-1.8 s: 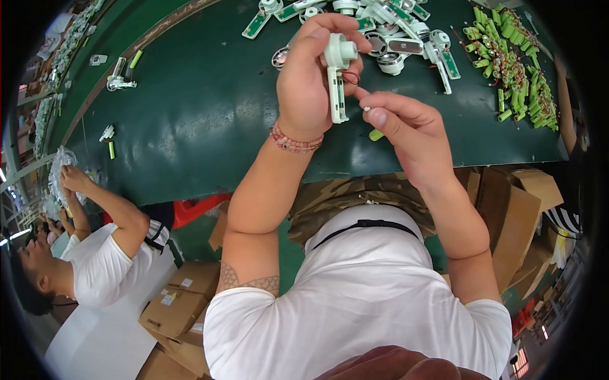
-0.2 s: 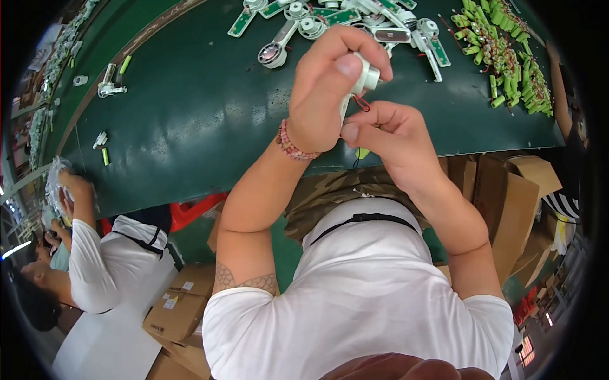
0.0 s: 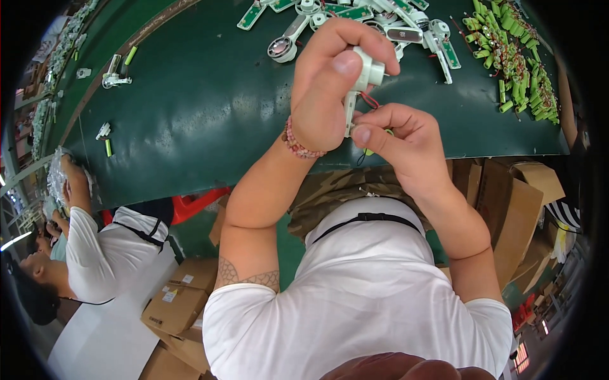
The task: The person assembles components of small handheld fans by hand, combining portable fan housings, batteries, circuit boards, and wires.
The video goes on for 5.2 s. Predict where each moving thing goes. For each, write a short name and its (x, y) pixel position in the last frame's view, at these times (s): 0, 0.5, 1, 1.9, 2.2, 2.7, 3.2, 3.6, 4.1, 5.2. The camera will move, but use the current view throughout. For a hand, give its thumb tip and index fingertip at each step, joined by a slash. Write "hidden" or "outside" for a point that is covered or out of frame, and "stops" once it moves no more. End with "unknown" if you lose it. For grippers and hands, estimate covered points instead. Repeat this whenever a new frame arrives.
white fan housing: (360, 85) (380, 87) (377, 91) (408, 83) (407, 84) (405, 84) (404, 85) (184, 44) (86, 115) (86, 115)
green battery with wires: (371, 149) (369, 150) (372, 153) (405, 152) (403, 148) (402, 147) (402, 148) (232, 59) (94, 108) (94, 108)
left hand: (353, 55)/(380, 52) (379, 70)/(397, 68) (374, 66)/(398, 65) (403, 107)/(423, 32) (405, 103)/(424, 37) (407, 107)/(423, 36) (402, 106)/(421, 38) (192, 47)/(173, 20) outside/(137, 4) outside
right hand: (361, 131)/(356, 125) (364, 133)/(360, 128) (365, 136)/(359, 127) (416, 118)/(393, 112) (413, 113)/(390, 106) (412, 112)/(390, 105) (412, 113)/(389, 105) (431, 116)/(428, 100) (446, 120)/(443, 114) outside

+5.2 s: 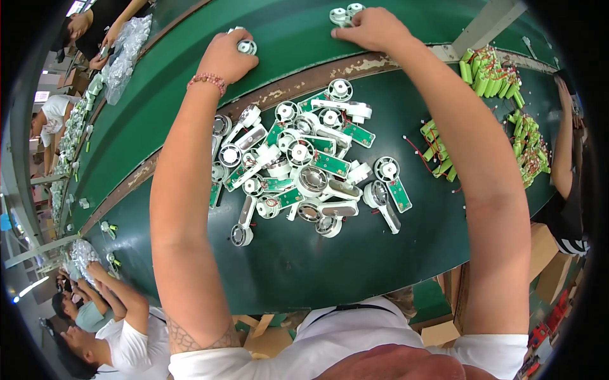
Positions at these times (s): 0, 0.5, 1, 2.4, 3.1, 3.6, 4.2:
white fan housing: (246, 47) (232, 223) (266, 255) (243, 284) (267, 315) (250, 320) (264, 324)
white fan housing: (234, 32) (206, 162) (216, 191) hidden hidden hidden hidden
pair of white fan housings: (346, 16) (316, 69) (348, 105) hidden hidden hidden hidden
green battery with wires: hidden hidden hidden (419, 252) (340, 292) (341, 304) (332, 276)
left hand: (250, 61)/(246, 44) (252, 206)/(237, 173) (276, 220)/(268, 198) (261, 224)/(228, 204) (281, 243)/(297, 216) (270, 247)/(282, 209) (279, 257)/(308, 223)
right hand: (342, 25)/(358, 25) (336, 97)/(343, 81) (454, 141)/(466, 119) (430, 240)/(432, 237) (366, 283)/(362, 274) (343, 281)/(339, 269) (303, 284)/(301, 279)

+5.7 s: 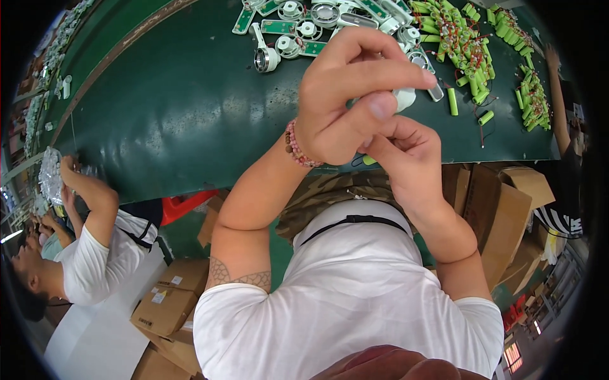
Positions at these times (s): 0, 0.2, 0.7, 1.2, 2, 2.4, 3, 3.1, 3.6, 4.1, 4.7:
white fan housing: (400, 100) (385, 92) (376, 90) (397, 94) (187, 52) (138, 59) hidden hidden hidden hidden hidden
green battery with wires: (369, 160) (369, 159) (366, 153) (371, 156) (226, 109) (159, 96) hidden hidden hidden hidden hidden
green battery with wires: (453, 102) (453, 102) (453, 102) (453, 102) (453, 102) (455, 111) (458, 125) (459, 125) (435, 118) (424, 124) (413, 131)
white fan housing: (386, 59) (386, 59) (386, 59) (386, 59) (386, 59) (371, 57) (352, 55) (370, 29) (383, 107) (384, 113) (383, 98)
left hand: (387, 99)/(416, 76) (376, 83)/(410, 63) (373, 69)/(411, 59) (383, 89)/(414, 71) (203, 35)/(187, 16) (379, 83)/(394, 51) (345, 69)/(361, 50) (348, 57)/(359, 38) (376, 76)/(386, 71) (403, 105)/(405, 101) (395, 98)/(400, 83)
right hand: (363, 138)/(357, 130) (367, 138)/(359, 129) (362, 137)/(357, 132) (364, 139)/(360, 133) (470, 121)/(476, 110) (440, 95)/(447, 84) (469, 103)/(466, 92) (468, 105)/(464, 92) (440, 110)/(440, 98) (419, 111)/(422, 105) (413, 114)/(404, 107)

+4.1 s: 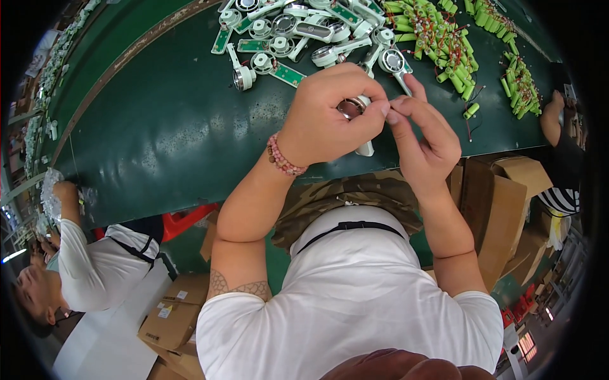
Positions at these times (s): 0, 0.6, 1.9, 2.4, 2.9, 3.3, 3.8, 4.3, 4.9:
green battery with wires: (400, 125) (391, 133) hidden (345, 163) (351, 120) (165, 115) (165, 115) hidden hidden
white fan housing: (357, 119) (353, 104) (333, 98) (338, 86) (315, 65) (143, 102) (143, 102) hidden hidden
white fan housing: (365, 68) (365, 68) (365, 68) (365, 68) (365, 68) (365, 68) (344, 52) (317, 48) (331, 74)
green battery with wires: hidden hidden hidden hidden hidden hidden (431, 101) (416, 108) (371, 148)
left hand: (378, 108)/(380, 104) (370, 103)/(372, 87) (339, 72)/(352, 66) (354, 92)/(361, 82) (317, 63)/(320, 56) (298, 56)/(286, 33) (344, 73)/(348, 47) (289, 53)/(295, 18) (290, 41)/(307, 31)
right hand: (395, 113)/(398, 106) (390, 116)/(382, 110) (338, 144)/(339, 142) (342, 145)/(340, 142) (383, 136)/(384, 122) (471, 111)/(474, 107) (452, 109)/(453, 90) (438, 105)/(432, 87) (358, 121)/(351, 114)

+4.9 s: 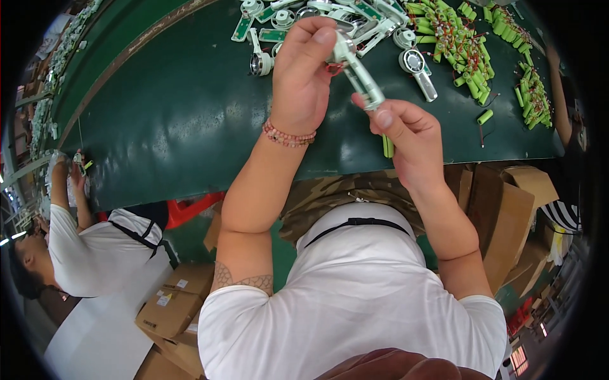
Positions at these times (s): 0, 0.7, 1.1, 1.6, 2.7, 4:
white fan housing: (354, 68) (350, 74) (365, 87) (380, 78) (180, 62) hidden
green battery with wires: (388, 145) hidden hidden hidden (240, 82) (98, 163)
green battery with wires: (485, 116) (485, 116) (485, 116) (485, 116) (485, 116) (449, 145)
white fan housing: (418, 73) (418, 73) (418, 73) (418, 73) (418, 73) (346, 31)
left hand: (317, 33)/(333, 24) (355, 43)/(367, 23) (370, 58)/(390, 44) (387, 78)/(402, 58) (202, 42)/(184, 27) (326, 33)/(320, 11)
right hand: (377, 117)/(370, 109) (372, 129)/(368, 123) (356, 127)/(352, 126) (358, 132)/(356, 130) (472, 134)/(472, 124) (482, 116)/(470, 111)

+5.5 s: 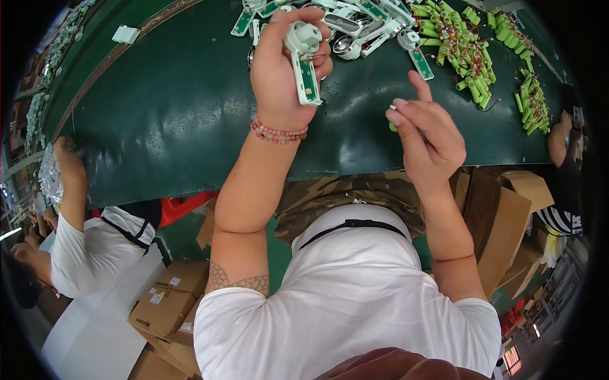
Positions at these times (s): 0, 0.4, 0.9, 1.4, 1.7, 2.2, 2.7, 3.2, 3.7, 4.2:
green battery with wires: (393, 126) (367, 136) (357, 146) (357, 151) (355, 152) (353, 157) (244, 90) (100, 84) hidden hidden
white fan housing: (304, 62) (339, 71) (358, 81) (363, 87) (357, 89) (385, 104) (182, 59) (88, 75) hidden hidden
left hand: (276, 15)/(322, 13) (325, 21)/(352, 22) (353, 46)/(374, 39) (366, 59)/(387, 51) (366, 57)/(392, 52) (389, 78)/(408, 73) (202, 39)/(193, 26) outside outside outside
right hand: (394, 113)/(397, 103) (367, 121)/(363, 113) (347, 125)/(344, 122) (349, 129)/(345, 127) (347, 136)/(345, 130) (354, 144)/(352, 136) (415, 119)/(417, 97) (481, 97)/(483, 83) unknown

